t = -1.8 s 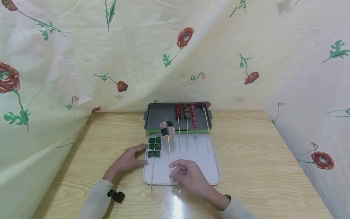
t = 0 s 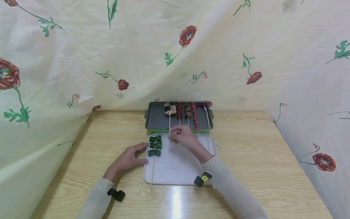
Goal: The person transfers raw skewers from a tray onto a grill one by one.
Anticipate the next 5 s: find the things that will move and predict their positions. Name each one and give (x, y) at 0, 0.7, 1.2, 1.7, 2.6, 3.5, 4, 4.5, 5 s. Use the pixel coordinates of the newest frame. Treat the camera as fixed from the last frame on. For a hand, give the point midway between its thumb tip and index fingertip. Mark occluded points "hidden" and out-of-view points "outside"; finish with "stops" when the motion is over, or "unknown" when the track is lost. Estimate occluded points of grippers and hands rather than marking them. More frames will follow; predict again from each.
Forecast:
right hand: (174, 134) (174, 132) (175, 136) (178, 140) (169, 162) (160, 180) (157, 184) (156, 184) (159, 185)

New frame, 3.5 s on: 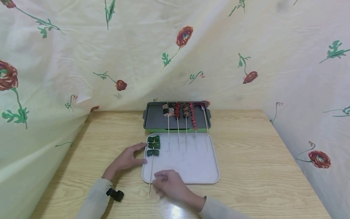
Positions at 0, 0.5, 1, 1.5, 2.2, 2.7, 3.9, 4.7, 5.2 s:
green pepper skewer: (154, 147) (154, 147) (154, 147) (154, 147) (153, 144) (152, 132) (157, 110) stops
right hand: (159, 179) (156, 183) (154, 183) (157, 185) (160, 189) (159, 176) (158, 138) (158, 136) (159, 140)

